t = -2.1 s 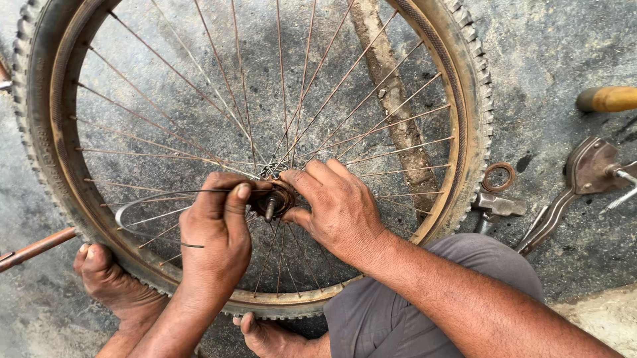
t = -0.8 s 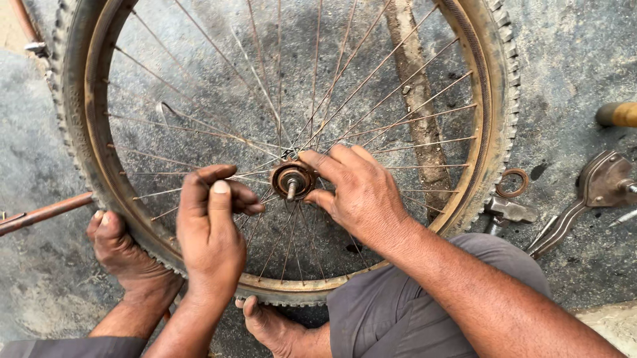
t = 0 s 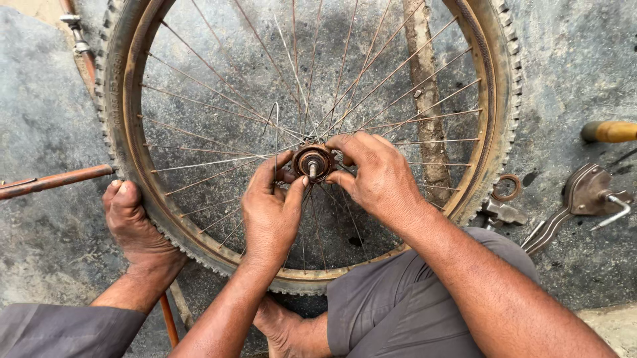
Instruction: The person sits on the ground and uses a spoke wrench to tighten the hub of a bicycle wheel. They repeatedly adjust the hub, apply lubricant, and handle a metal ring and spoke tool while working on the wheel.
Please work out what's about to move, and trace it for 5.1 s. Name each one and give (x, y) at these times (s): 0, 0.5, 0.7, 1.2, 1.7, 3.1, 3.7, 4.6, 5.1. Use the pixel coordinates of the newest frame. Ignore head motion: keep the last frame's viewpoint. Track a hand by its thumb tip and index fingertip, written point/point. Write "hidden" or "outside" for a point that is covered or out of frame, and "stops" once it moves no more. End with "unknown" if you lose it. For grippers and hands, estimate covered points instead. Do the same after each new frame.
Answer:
bent wire spoke: (277, 129) (277, 131) (274, 135) (282, 136) (290, 138) (302, 128) (304, 126) hidden hidden
left hand: (303, 181)/(288, 154) (304, 181)/(289, 157) (304, 184)/(287, 162) (306, 188)/(282, 150) (311, 190)/(287, 152) (313, 189)/(291, 147) (316, 189)/(293, 150) (306, 161)/(271, 120) unknown
right hand: (329, 181)/(332, 143) (330, 182)/(330, 146) (331, 181)/(330, 142) (333, 183)/(323, 141) (332, 184)/(323, 143) (337, 173)/(330, 137) (330, 158)/(339, 144) unknown

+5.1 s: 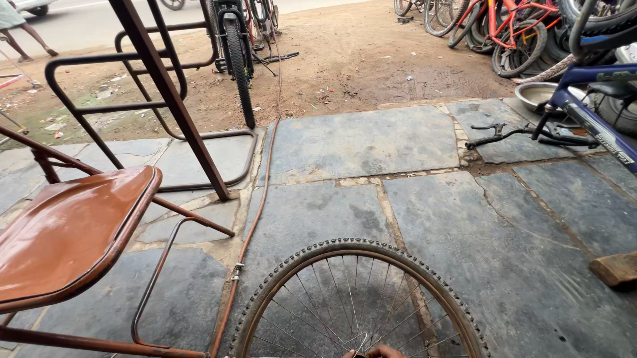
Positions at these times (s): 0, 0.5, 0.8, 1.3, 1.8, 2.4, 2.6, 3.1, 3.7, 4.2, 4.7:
bent wire spoke: hidden outside (389, 352) (442, 354) outside outside outside outside outside outside outside

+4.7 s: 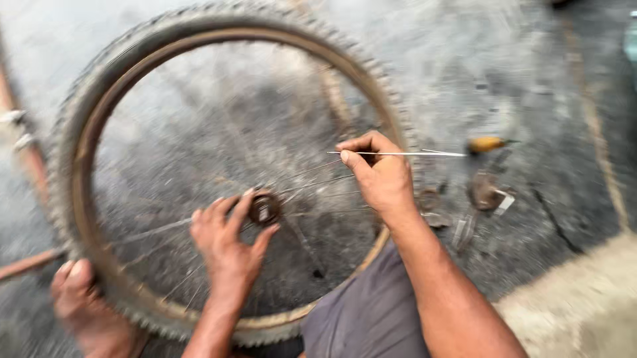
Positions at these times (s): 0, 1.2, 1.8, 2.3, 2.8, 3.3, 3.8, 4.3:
bent wire spoke: (413, 153) (454, 248) (454, 248) (454, 248) hidden hidden hidden hidden
yellow cut-open plastic jug toolbox: hidden outside outside outside (520, 266) (516, 260) stops
right hand: (341, 158)/(342, 152) outside outside (571, 344)/(571, 333) (468, 282)/(470, 280) (469, 231)/(482, 226) (484, 244)/(493, 242) (474, 226)/(479, 221)

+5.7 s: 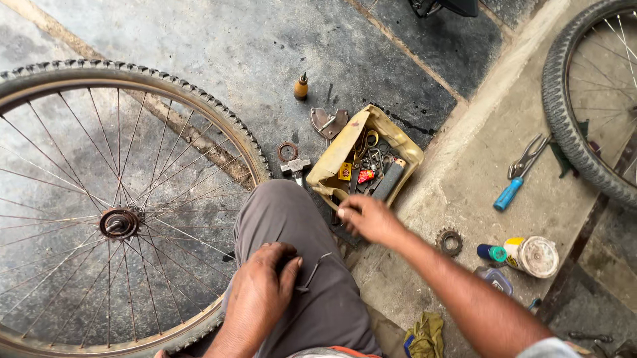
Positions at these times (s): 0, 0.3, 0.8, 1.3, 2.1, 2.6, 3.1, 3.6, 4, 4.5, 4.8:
brass-handled scissors: (359, 157) (359, 157) (362, 159) (390, 191) (327, 281) (333, 280) (340, 288) (353, 297) (375, 281) (413, 219) (406, 222)
small wire piece with ring end: (314, 271) (310, 265) (303, 253) (287, 248) (279, 261) (277, 270) (291, 270) (320, 270) (341, 271) hidden hidden
left hand: (298, 261)/(291, 252) (322, 271)/(310, 250) (300, 266)/(293, 262) (284, 251)/(281, 249) (282, 249)/(280, 239) (286, 251)/(285, 246) (290, 254)/(281, 246) (311, 254)/(297, 248) (330, 234)/(326, 233) (380, 182)/(378, 187) (328, 179)/(334, 180)
right hand: (341, 216)/(342, 215) (359, 214)/(358, 209) (374, 147)/(368, 137) (421, 173)/(402, 161) (345, 300)/(352, 256) (348, 294)/(354, 254) (350, 308)/(353, 271) (353, 325)/(356, 293) (359, 319)/(364, 301) (380, 262)/(382, 258) (374, 243)/(392, 242)

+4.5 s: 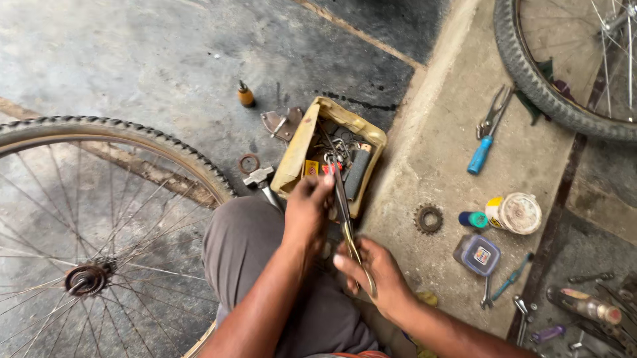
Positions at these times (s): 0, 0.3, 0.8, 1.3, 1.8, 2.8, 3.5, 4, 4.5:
bent wire spoke: hidden hidden hidden (329, 210) (347, 177) hidden (117, 179) (115, 199) (111, 204)
yellow cut-open plastic jug toolbox: (329, 159) (329, 159) (329, 159) (339, 139) (369, 103) stops
brass-handled scissors: (345, 217) (357, 217) (404, 237) (389, 251) (389, 251) (389, 251) hidden hidden hidden
left hand: (329, 180)/(330, 184) (281, 184)/(289, 183) (232, 215)/(232, 201) (200, 255)/(200, 254) (192, 253)/(193, 247) (113, 265)/(111, 261) (123, 264)/(123, 256) (139, 284)/(98, 264) (140, 282)/(101, 263)
right hand: (335, 261)/(340, 255) (339, 240)/(357, 236) (405, 273)/(418, 253) (338, 198)/(345, 188) (336, 209)/(337, 204) (340, 184)/(332, 172) (132, 202)/(131, 201) (123, 234)/(124, 229) (120, 238)/(120, 234)

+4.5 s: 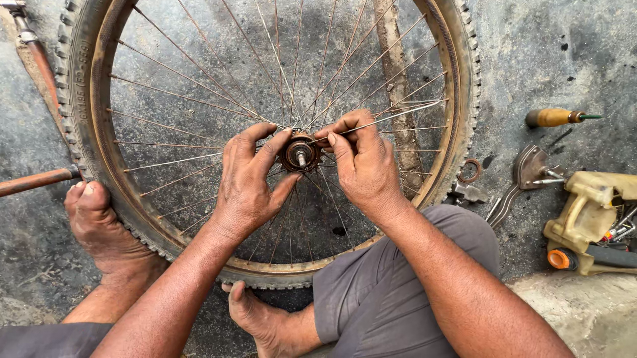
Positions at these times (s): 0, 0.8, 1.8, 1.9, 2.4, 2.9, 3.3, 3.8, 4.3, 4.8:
bent wire spoke: (396, 114) (352, 177) (388, 142) (378, 155) (387, 156) (419, 134) (412, 138) (408, 140) stops
left hand: (295, 179)/(286, 132) (294, 180)/(286, 131) (294, 180)/(284, 128) (294, 180)/(284, 130) (296, 179)/(284, 131) (303, 179)/(280, 135) (302, 180)/(285, 136) (308, 175)/(279, 140) (311, 172)/(279, 142) (312, 170)/(279, 143)
right hand: (334, 133)/(338, 128) (318, 157)/(316, 149) (323, 148)/(318, 141) (319, 150)/(316, 142) (320, 152)/(318, 143) (339, 136)/(339, 134) (335, 140)/(333, 137) (331, 140)/(330, 137) stops

